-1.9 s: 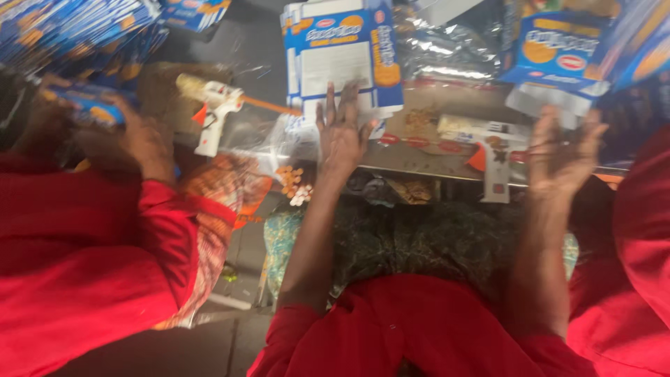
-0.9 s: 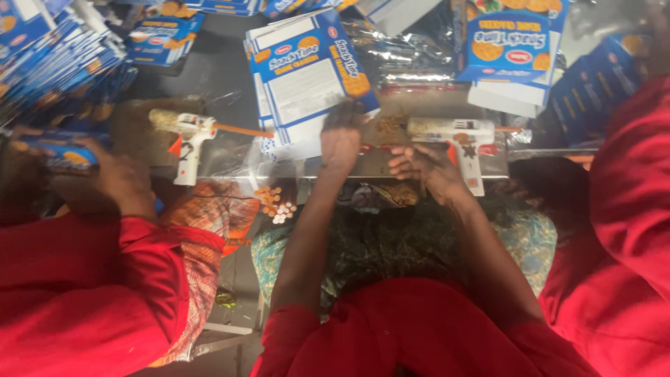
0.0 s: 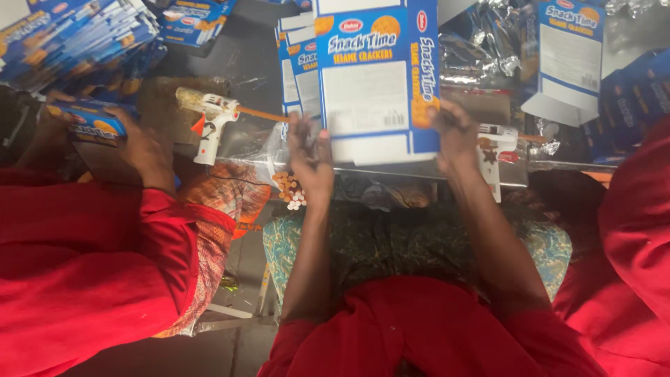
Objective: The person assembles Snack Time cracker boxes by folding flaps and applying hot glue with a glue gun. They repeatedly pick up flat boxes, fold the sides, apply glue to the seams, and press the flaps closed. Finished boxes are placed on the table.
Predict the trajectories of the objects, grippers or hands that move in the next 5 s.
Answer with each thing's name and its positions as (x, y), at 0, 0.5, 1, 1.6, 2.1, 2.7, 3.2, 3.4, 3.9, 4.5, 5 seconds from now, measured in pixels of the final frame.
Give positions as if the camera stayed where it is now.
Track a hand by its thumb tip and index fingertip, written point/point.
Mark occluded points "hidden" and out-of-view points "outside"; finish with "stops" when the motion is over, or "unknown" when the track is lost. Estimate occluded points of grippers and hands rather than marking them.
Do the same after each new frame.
blue Snack Time cracker box: (377, 79) (380, 86) (360, 125) (423, 193) (420, 178) (413, 180) (409, 177) (407, 176) (410, 174) (411, 189) (419, 185)
white hot glue gun: (494, 145) (494, 145) (494, 145) (494, 145) (494, 145) (488, 150) (469, 194) (460, 189) (479, 185) (481, 140) (483, 145)
left hand: (328, 137)/(300, 117) (328, 146)/(298, 131) (359, 155)/(344, 142) (392, 178)/(396, 168) (404, 186)/(387, 164) (413, 187)/(390, 163) (418, 191)/(394, 171) (418, 192)/(393, 171) (418, 193)/(395, 170) (400, 189)/(374, 176) (395, 195)/(419, 176)
right hand: (431, 114)/(434, 104) (442, 103)/(441, 95) (398, 179)/(410, 144) (466, 172)/(456, 164) (505, 164)/(509, 152) (498, 162)/(481, 145) (450, 229)/(451, 206) (444, 225)/(452, 198) (468, 219)/(477, 190) (492, 154)/(509, 144) (447, 176)/(441, 161)

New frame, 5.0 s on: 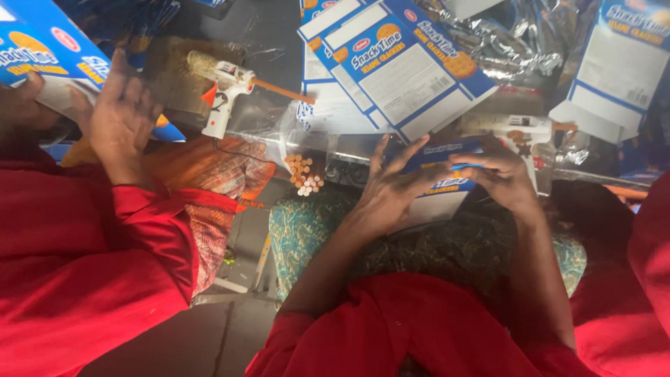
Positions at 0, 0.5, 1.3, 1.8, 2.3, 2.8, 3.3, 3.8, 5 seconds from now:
blue Snack Time cracker box: (408, 71) (408, 71) (392, 143) (447, 171) (423, 160) (453, 208) (468, 215) (452, 207) (422, 169)
white hot glue gun: (513, 133) (513, 133) (513, 133) (513, 133) (513, 133) (513, 133) (513, 133) (514, 154) (470, 219)
left hand: (412, 189)/(443, 172) (379, 150)/(378, 137) (381, 160)/(380, 150) (427, 193)/(436, 181) (388, 156)/(373, 142) (411, 175)/(413, 161) (437, 205)/(423, 175) (436, 199)/(419, 170) (437, 194)/(413, 166)
right hand: (466, 174)/(462, 158) (512, 53)/(530, 46) (438, 156)/(463, 120) (482, 181)/(521, 141) (445, 192)/(450, 171) (476, 176)/(471, 163) (512, 178)/(514, 173) (507, 171)/(511, 160) (449, 238)/(457, 207)

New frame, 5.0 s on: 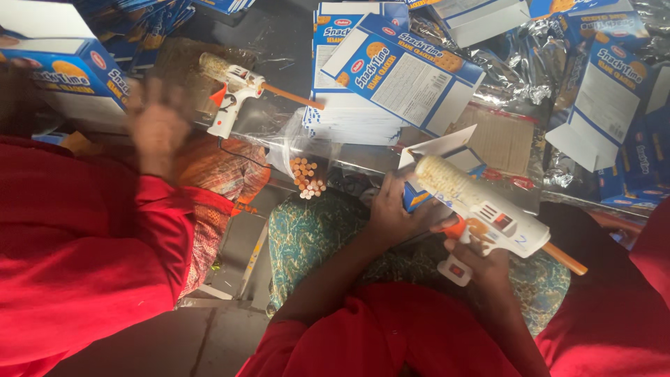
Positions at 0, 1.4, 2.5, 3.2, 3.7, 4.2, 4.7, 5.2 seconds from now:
blue Snack Time cracker box: (434, 168) (432, 191) hidden hidden hidden hidden hidden hidden
blue Snack Time cracker box: (403, 75) (403, 75) (403, 75) (453, 162) (427, 200) (462, 215) (447, 209) (433, 202)
white hot glue gun: (482, 209) (559, 162) (559, 162) (559, 162) (559, 162) (559, 162) (529, 162) (521, 159)
left hand: (435, 202)/(414, 175) (416, 189)/(391, 172) (368, 161)/(373, 153) (412, 186)/(416, 175) (389, 161)/(360, 140) (419, 193)/(415, 173) (419, 193)/(408, 171) (420, 190)/(395, 163)
right hand: (448, 243)/(456, 214) (497, 178)/(509, 144) (456, 137)/(470, 105) (444, 188)/(502, 145) (438, 220)/(445, 199) (485, 193)/(483, 185) (526, 195)/(531, 187) (502, 167)/(502, 142)

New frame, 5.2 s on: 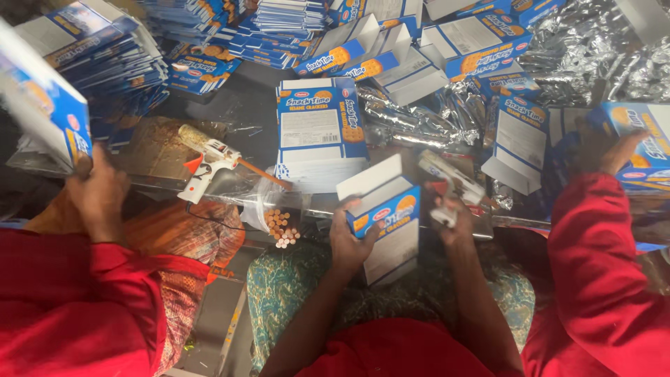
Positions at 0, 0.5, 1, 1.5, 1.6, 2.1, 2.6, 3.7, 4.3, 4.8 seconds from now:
blue Snack Time cracker box: (383, 222) (369, 211) (367, 209) (381, 215) (384, 216) (403, 213) (418, 233) outside stops
blue Snack Time cracker box: (319, 124) (319, 124) (319, 124) (319, 124) (319, 124) (319, 124) (319, 124) (384, 179) (383, 192) (395, 225)
white hot glue gun: (450, 183) (417, 214) (413, 208) (456, 202) (460, 200) (458, 187) stops
left hand: (381, 224)/(356, 202) (389, 227)/(366, 204) (395, 231)/(371, 209) (387, 229)/(363, 208) (388, 228)/(363, 207) (381, 226)/(367, 216) (373, 230)/(394, 211) (401, 248)/(396, 221) (372, 219)/(359, 207) (356, 218)/(350, 194)
right hand: (448, 197)/(445, 176) (436, 254)/(432, 233) (431, 236)/(436, 222) (438, 227)/(439, 216) (439, 215)/(442, 202) (433, 208)/(440, 177) (421, 229)/(415, 214) (414, 200)/(409, 189) (399, 225)/(410, 200) (419, 226)/(427, 197)

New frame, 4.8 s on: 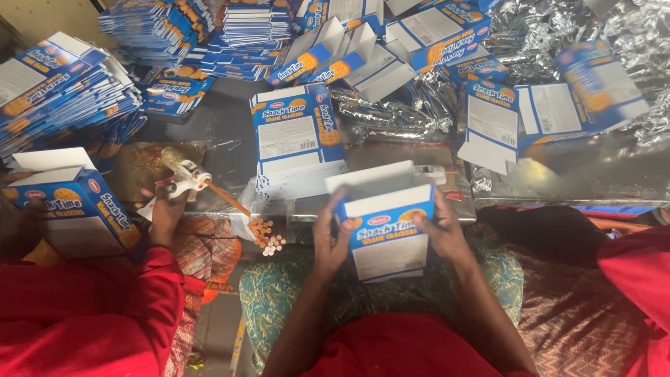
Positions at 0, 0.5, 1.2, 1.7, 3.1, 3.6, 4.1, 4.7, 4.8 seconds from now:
blue Snack Time cracker box: (385, 223) (396, 234) (386, 220) (367, 215) (375, 216) (392, 227) (582, 86) stops
blue Snack Time cracker box: (297, 131) (297, 131) (297, 131) (297, 131) (297, 131) (297, 131) (311, 126) stops
white hot glue gun: (430, 175) (430, 175) (434, 186) (436, 193) (439, 189) (434, 177) stops
left hand: (347, 221)/(338, 198) (386, 243)/(376, 220) (386, 227)/(361, 205) (375, 224)/(348, 207) (372, 226)/(355, 209) (369, 225)/(371, 212) (338, 187)/(327, 154) (338, 165)/(329, 149) (329, 164)/(329, 157)
right hand: (413, 221)/(418, 192) (432, 208)/(432, 204) (455, 187)/(445, 189) (446, 231)/(436, 215) (423, 193)/(432, 183) (406, 214)/(397, 197) (520, 156)/(509, 153) (412, 190)/(401, 189) (409, 194)/(399, 193)

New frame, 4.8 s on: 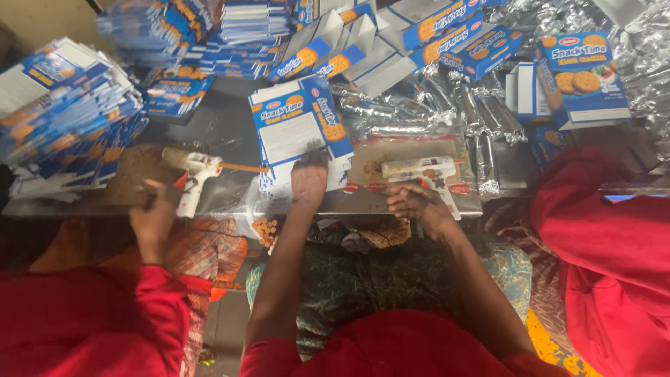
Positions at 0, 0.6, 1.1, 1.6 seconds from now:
blue Snack Time cracker box: (300, 126) (309, 122) (347, 168) (356, 173)
left hand: (324, 164)/(323, 156) (366, 164)/(342, 125) (392, 235)/(377, 195) (342, 211)/(344, 201)
right hand: (404, 192)/(394, 191) (398, 201)/(389, 198) (382, 177)/(378, 169) (381, 213)/(403, 180)

